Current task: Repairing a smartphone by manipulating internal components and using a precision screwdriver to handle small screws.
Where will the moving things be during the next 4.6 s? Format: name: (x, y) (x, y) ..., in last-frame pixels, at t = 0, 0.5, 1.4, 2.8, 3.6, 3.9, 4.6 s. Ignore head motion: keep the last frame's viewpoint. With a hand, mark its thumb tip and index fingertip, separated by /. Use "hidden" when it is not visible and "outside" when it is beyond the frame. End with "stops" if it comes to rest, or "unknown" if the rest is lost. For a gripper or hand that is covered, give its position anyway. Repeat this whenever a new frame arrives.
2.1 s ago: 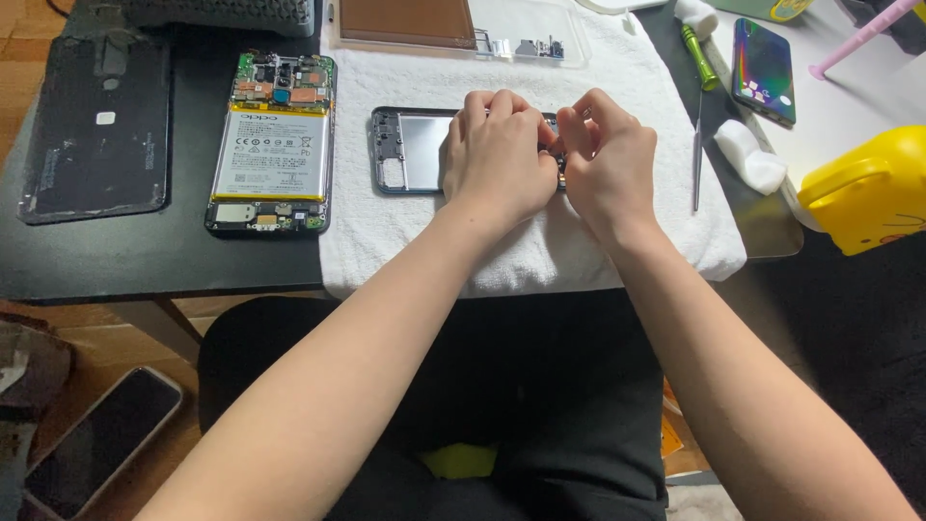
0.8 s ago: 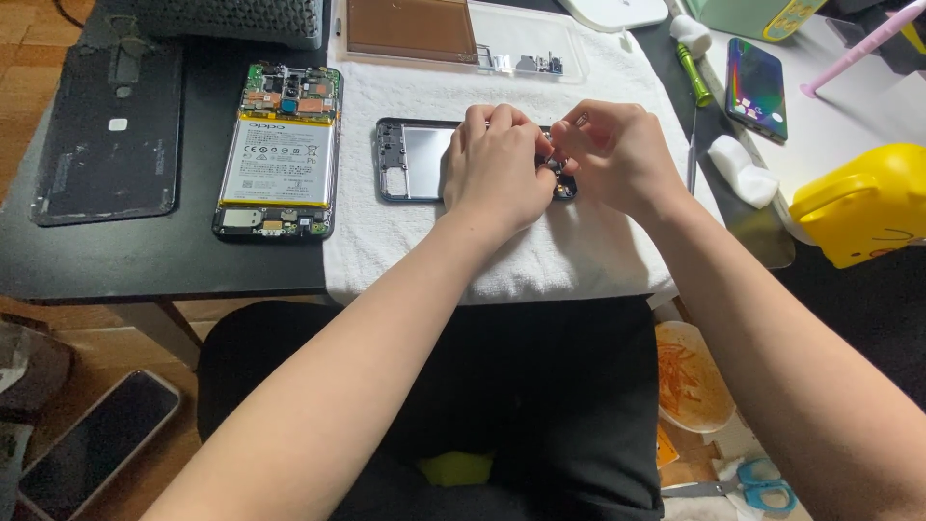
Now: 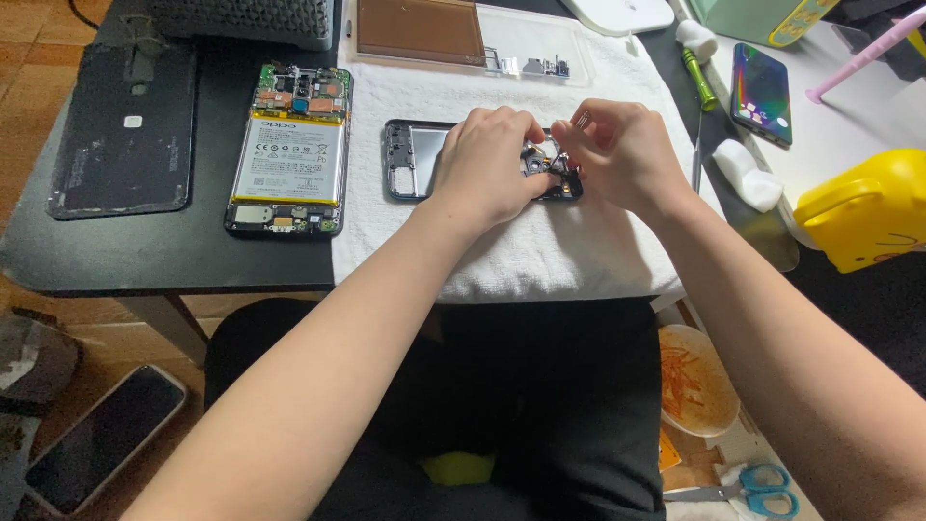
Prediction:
left hand: (546, 178)/(539, 143) (554, 180)/(540, 150) (548, 181)/(541, 152) (552, 175)/(545, 157) stops
right hand: (558, 129)/(566, 151) (552, 127)/(569, 151) (556, 112)/(583, 165) (568, 149)/(570, 148) (560, 153)/(561, 139) (548, 152)/(565, 151) (547, 151)/(556, 150)

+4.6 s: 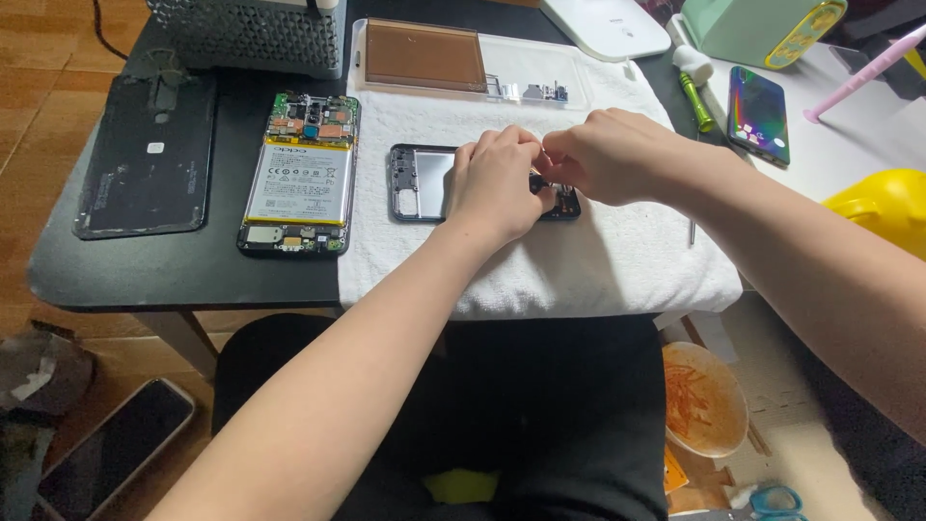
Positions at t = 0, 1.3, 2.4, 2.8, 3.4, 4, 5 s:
small silver precision screwdriver: hidden (561, 168) hidden hidden (597, 143) stops
left hand: (556, 192)/(547, 183) (557, 190)/(551, 178) (557, 191)/(549, 183) (581, 179)/(569, 158) (604, 141)/(600, 188) (578, 119)/(586, 171) (575, 124)/(577, 144)
right hand: (548, 171)/(558, 170) (564, 169)/(565, 165) (548, 170)/(569, 176) (562, 132)/(581, 158) (590, 123)/(590, 169) (592, 138)/(589, 139) (596, 117)/(604, 173)

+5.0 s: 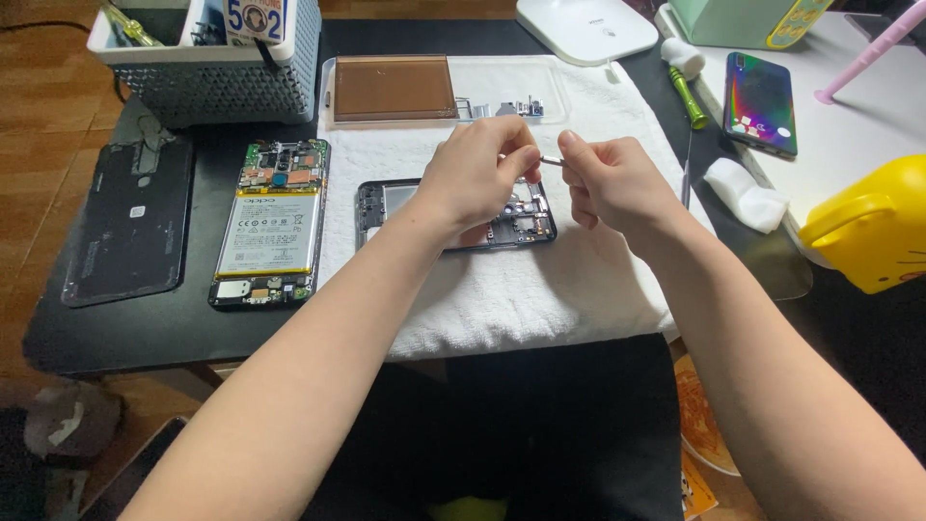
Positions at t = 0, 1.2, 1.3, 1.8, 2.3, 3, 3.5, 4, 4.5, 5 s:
small silver precision screwdriver: (556, 161) (610, 189) (610, 189) (610, 189) hidden hidden hidden hidden hidden hidden
small white wiping cloth: (745, 195) (728, 179) (724, 179) (703, 169) hidden hidden hidden (605, 140) (602, 140) (592, 137)
small black pop-up camera module: (535, 109) (536, 109) (536, 107) (563, 95) (561, 118) (545, 137) (557, 114) (555, 125) (556, 131) (547, 134)
left hand: (533, 147)/(539, 166) (533, 112)/(527, 106) (531, 108)/(526, 108) (559, 79)/(546, 87) (557, 101)/(548, 105) (543, 111)/(535, 108) (546, 101)/(545, 96) (549, 102)/(547, 104) (544, 109)/(542, 110) (540, 105)/(536, 105)
right hand: (559, 134)/(572, 192) (697, 194)/(715, 184) (707, 185)/(718, 187) (690, 101)/(704, 116) (570, 118)/(570, 113) (558, 139)/(549, 125) (566, 144)/(555, 130) (573, 125)/(561, 114) (571, 128)/(560, 117) (561, 128)/(552, 118)

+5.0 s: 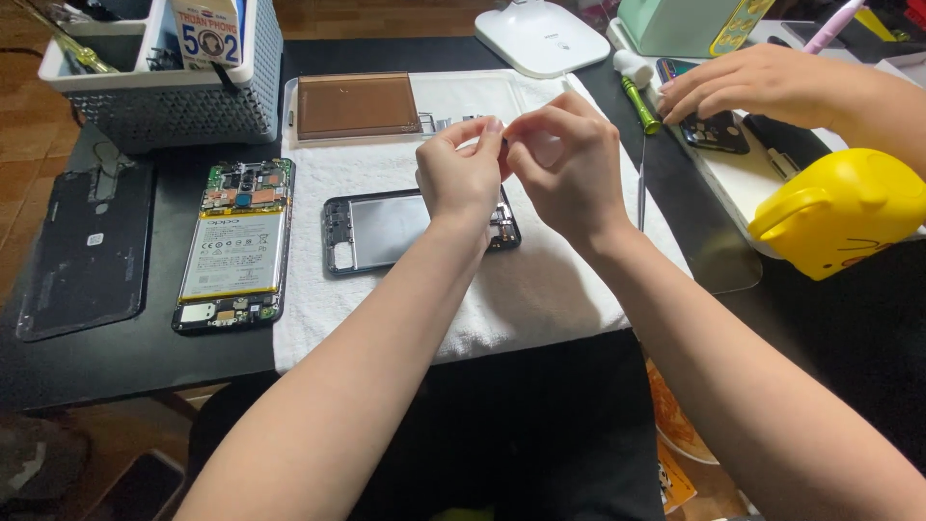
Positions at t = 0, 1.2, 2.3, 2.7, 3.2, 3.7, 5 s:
small white wiping cloth: (544, 148) (667, 181) stops
small black pop-up camera module: (505, 146) (511, 164) (535, 205) (525, 208) (523, 212) (523, 212) hidden
left hand: (496, 118)/(494, 118) (500, 152)/(494, 158) (448, 178)/(446, 179) (451, 189)/(451, 188) (450, 192)/(450, 186) (453, 197)/(453, 188) (463, 195)/(451, 177)
right hand: (517, 140)/(508, 130) (505, 176)/(514, 156) (542, 218)/(542, 195) (533, 222)/(529, 195) (530, 225)/(524, 206) (563, 196)/(536, 149) (562, 222)/(553, 161)

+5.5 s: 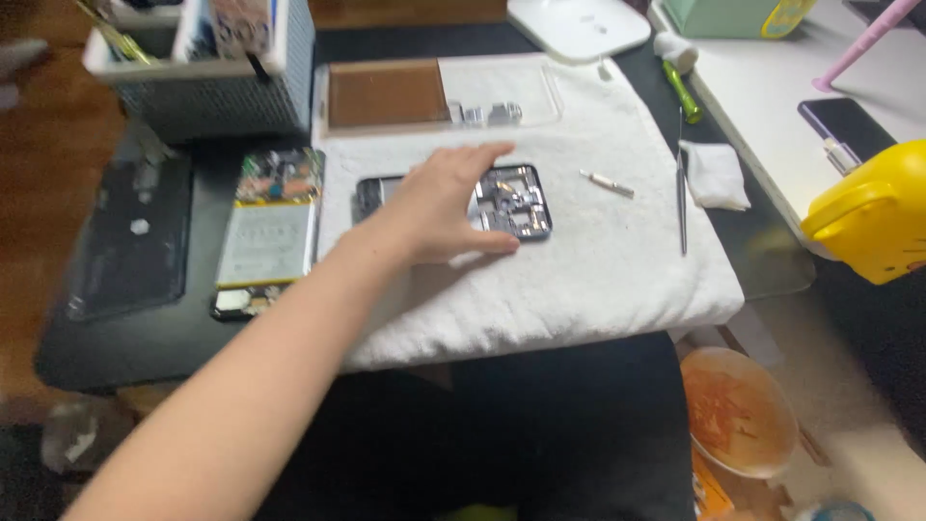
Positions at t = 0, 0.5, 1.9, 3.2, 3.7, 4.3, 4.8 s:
black phone mid-frame: (453, 207) (448, 208) (443, 226) (449, 237) stops
small metal bracket: (515, 113) (515, 113) (515, 113) (515, 113) (516, 119) (472, 132) (447, 149)
left hand: (523, 252)/(510, 151) (488, 185)/(493, 157) (398, 174)/(404, 157) (413, 173)/(438, 156) (415, 187)/(444, 159) (402, 166)/(435, 151) (399, 168)/(432, 153)

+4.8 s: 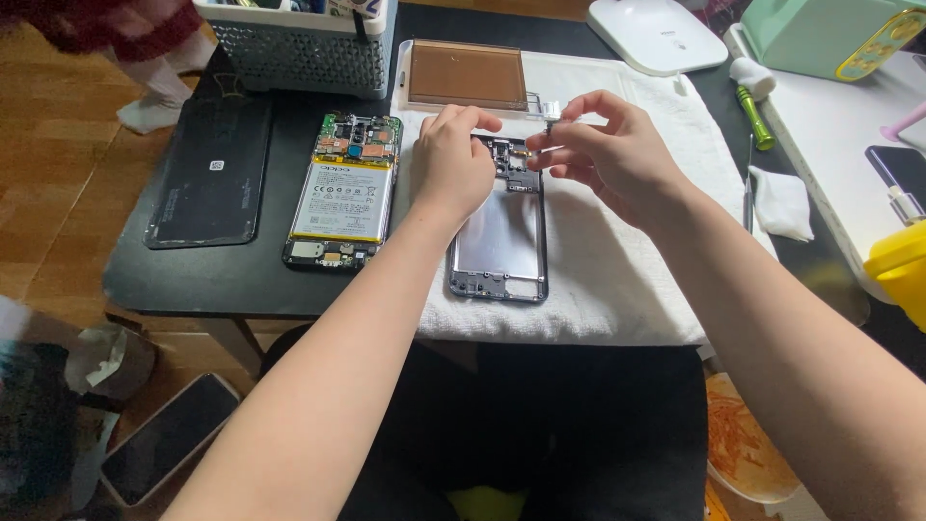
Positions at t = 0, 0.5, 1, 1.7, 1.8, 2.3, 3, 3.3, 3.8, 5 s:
black phone mid-frame: (498, 217) (499, 218) (500, 216) (553, 227) stops
small metal bracket: (551, 126) (556, 112) (571, 116) (543, 155) (537, 156) stops
left hand: (464, 145)/(497, 134) (479, 147)/(497, 136) (477, 135)/(496, 122) (489, 152)/(515, 137) (487, 151)/(516, 139) (479, 149)/(513, 144) (485, 155)/(515, 146) (480, 156)/(514, 148) (483, 156)/(512, 144) (488, 157)/(512, 145)
right hand: (548, 134)/(567, 124) (553, 122)/(571, 115) (571, 124)/(577, 97) (548, 159)/(548, 143) (547, 161)/(545, 145) (543, 168)/(539, 148) (550, 174)/(540, 151) (549, 176)/(539, 155) (546, 169)/(539, 148) (545, 165)/(538, 147)

